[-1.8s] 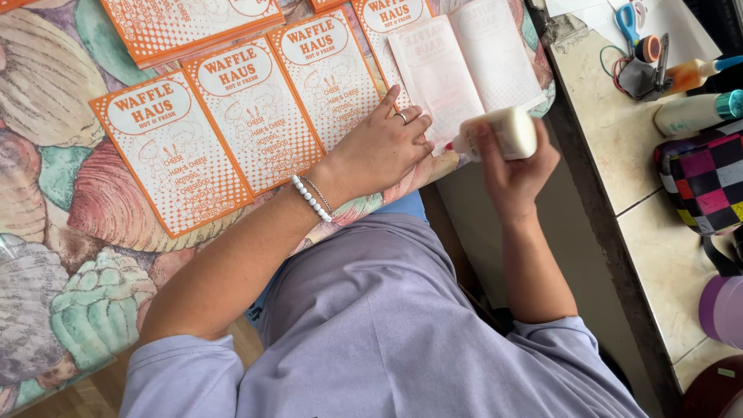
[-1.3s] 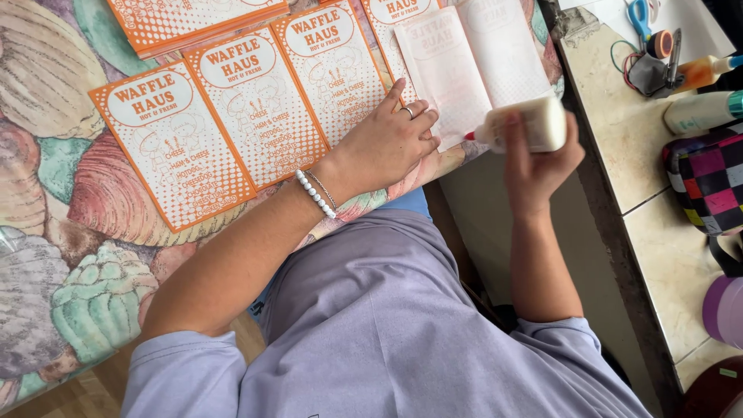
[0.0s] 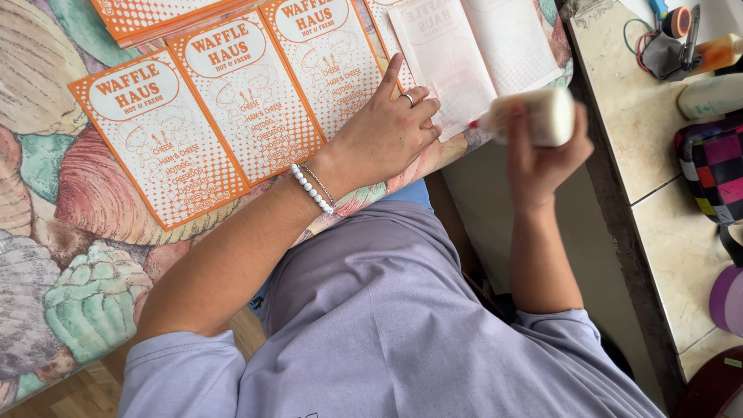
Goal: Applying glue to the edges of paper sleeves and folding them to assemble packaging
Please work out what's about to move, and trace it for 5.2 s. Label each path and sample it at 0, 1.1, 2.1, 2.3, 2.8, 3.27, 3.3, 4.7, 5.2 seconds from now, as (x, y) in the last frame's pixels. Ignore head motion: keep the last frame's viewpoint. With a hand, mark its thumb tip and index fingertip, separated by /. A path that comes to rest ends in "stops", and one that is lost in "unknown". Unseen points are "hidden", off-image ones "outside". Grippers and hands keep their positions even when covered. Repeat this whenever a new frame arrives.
white glue bottle with red tip: (528, 118) (560, 106) (639, 119) (622, 119) (595, 99) (567, 102) (565, 104) (531, 127) (497, 141)
orange and white Waffle Haus paper sleeve: (476, 49) (476, 50) (485, 60) (479, 52) (452, 55) (442, 61) stops
left hand: (428, 135)/(432, 132) (426, 132)/(430, 129) (439, 103)/(456, 76) (440, 113)/(452, 76) (453, 134)/(448, 87) (443, 136)/(452, 113) (441, 135)/(452, 113) (417, 144)/(426, 129) (416, 145)/(425, 130)
right hand: (517, 105)/(543, 107) (556, 89)/(575, 105) (655, 102)/(664, 104) (639, 103)/(638, 117) (619, 81)/(606, 93) (576, 88)/(577, 98) (573, 90)/(575, 99) (509, 122)/(538, 118) (480, 132)/(504, 138)

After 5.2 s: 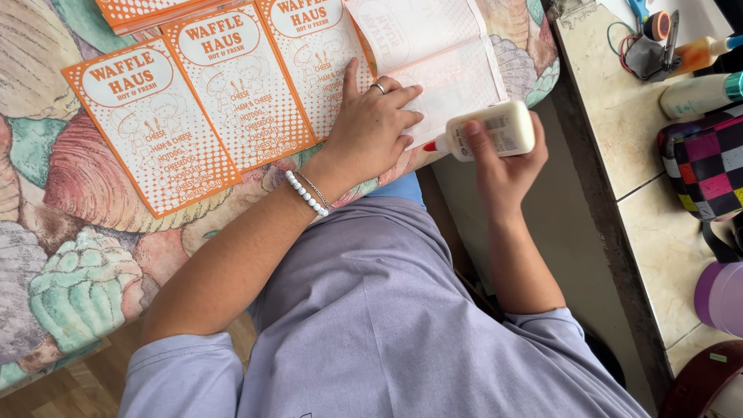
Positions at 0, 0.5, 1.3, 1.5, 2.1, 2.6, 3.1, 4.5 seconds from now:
white glue bottle with red tip: (486, 132) (498, 118) (472, 131) (487, 122) (478, 130) (500, 125) (524, 114) (613, 92)
left hand: (408, 139)/(418, 124) (402, 140)/(417, 126) (400, 140)/(416, 126) (401, 140)/(416, 128) (402, 142)/(420, 122) (404, 141)/(421, 120) (404, 141)/(422, 119) (404, 135)/(426, 108)
right hand: (470, 124)/(493, 130) (485, 102)/(507, 111) (455, 120)/(485, 121) (472, 107)/(499, 122) (461, 117)/(492, 122) (487, 109)/(514, 120) (510, 98)/(540, 101) (637, 81)/(631, 81)

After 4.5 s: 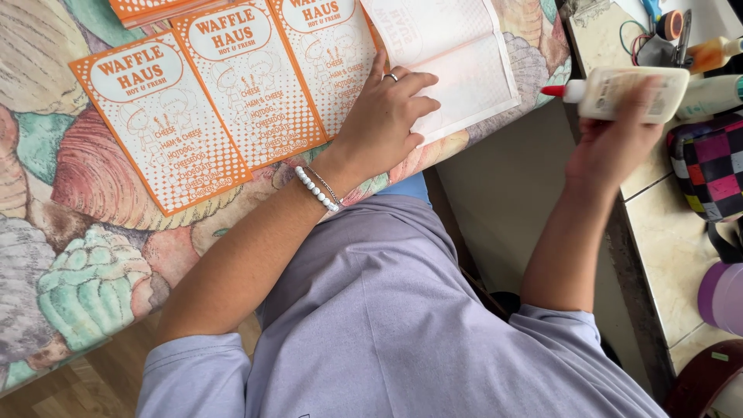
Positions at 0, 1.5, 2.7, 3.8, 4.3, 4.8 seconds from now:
white glue bottle with red tip: (625, 94) (657, 105) stops
orange and white Waffle Haus paper sleeve: (447, 52) (489, 105) (335, 175) (311, 186) (301, 154) (354, 153)
left hand: (414, 135)/(437, 108) (424, 141)/(487, 73) (296, 172)/(294, 136) (272, 181)/(265, 165) (172, 178)/(167, 181) (265, 141)/(269, 158)
right hand: (650, 84)/(642, 83) (668, 157)/(706, 153) (364, 135)/(436, 26) (305, 181)/(302, 121) (372, 192)/(401, 43) (423, 130)/(478, 14)

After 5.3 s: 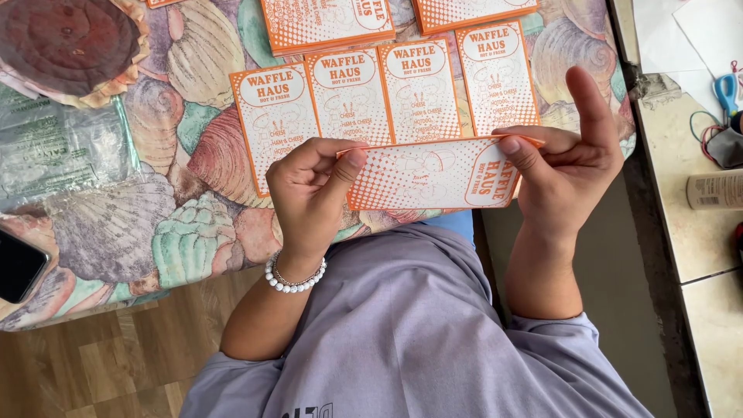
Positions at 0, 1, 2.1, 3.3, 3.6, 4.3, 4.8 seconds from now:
orange and white Waffle Haus paper sleeve: (435, 174) (493, 188) (493, 165) (598, 96) (576, 89) (593, 91) (593, 91)
left hand: (359, 152)/(359, 150) (454, 217)/(458, 180) (452, 207)/(455, 182) (464, 152)/(487, 118) (479, 147)/(489, 112) (480, 141)/(488, 105) (495, 91)/(491, 99)
right hand: (504, 138)/(581, 76) (487, 177)/(493, 147) (513, 224)/(478, 219) (612, 133)/(627, 104) (590, 126)/(607, 98) (524, 107)/(537, 109) (521, 125)/(532, 143)

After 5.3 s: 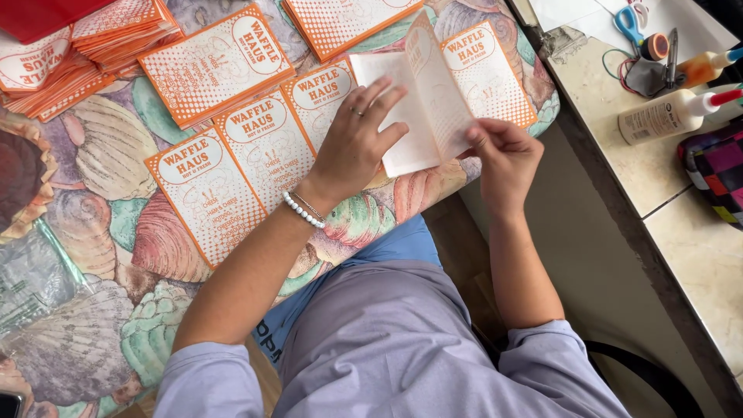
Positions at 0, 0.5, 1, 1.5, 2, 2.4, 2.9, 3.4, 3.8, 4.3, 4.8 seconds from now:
white glue bottle with red tip: (662, 117) (662, 117) (667, 109) (625, 146) (458, 161) (467, 159) (455, 157) (455, 158) (460, 162) (456, 161) (475, 151)
left hand: (398, 129)/(403, 129) (413, 169)/(415, 136) (403, 153)/(412, 124) (405, 162)/(412, 136) (408, 169)/(414, 132) stops
right hand: (469, 128)/(474, 125) (629, 114)/(652, 134) (632, 112)/(676, 101) (634, 140)/(632, 125) (425, 166)/(446, 149) (435, 158)/(452, 165) (428, 154)/(441, 163) (429, 154)/(445, 168) (433, 155)/(450, 169) (428, 155)/(442, 167) (450, 141)/(458, 150)

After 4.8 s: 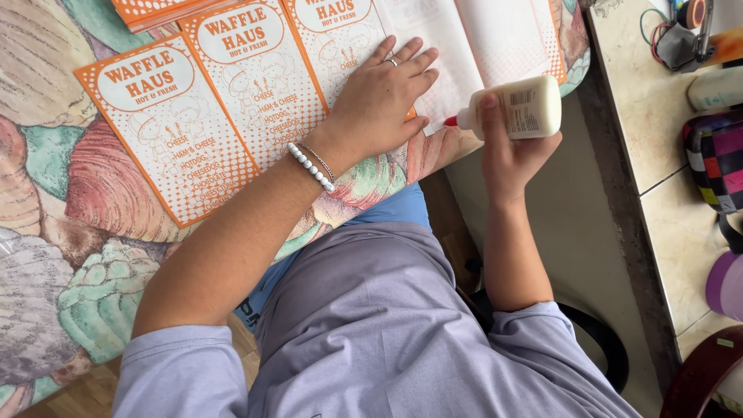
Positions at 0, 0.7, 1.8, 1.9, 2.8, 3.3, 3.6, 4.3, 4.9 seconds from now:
white glue bottle with red tip: (513, 110) (555, 97) (625, 129) (623, 133) (597, 119) (575, 126) (538, 123) (494, 131) (455, 136)
orange and white Waffle Haus paper sleeve: (467, 41) (467, 37) (463, 40) (466, 41) (444, 94) (425, 47) (415, 47) (423, 53) (423, 55)
left hand: (427, 122)/(436, 76) (424, 121)/(438, 76) outside (456, 1)/outside (371, 84)/(392, 91) (381, 105)/(364, 59) (377, 106)/(360, 73) (389, 130)/(368, 69) (387, 152)/(367, 67)
right hand: (490, 95)/(493, 107) (537, 79)/(540, 86) (624, 113)/(616, 124) (620, 117)/(611, 131) (599, 101)/(595, 111) (558, 108)/(567, 115) (511, 109)/(533, 94) (465, 123)/(480, 110) (428, 130)/(439, 125)

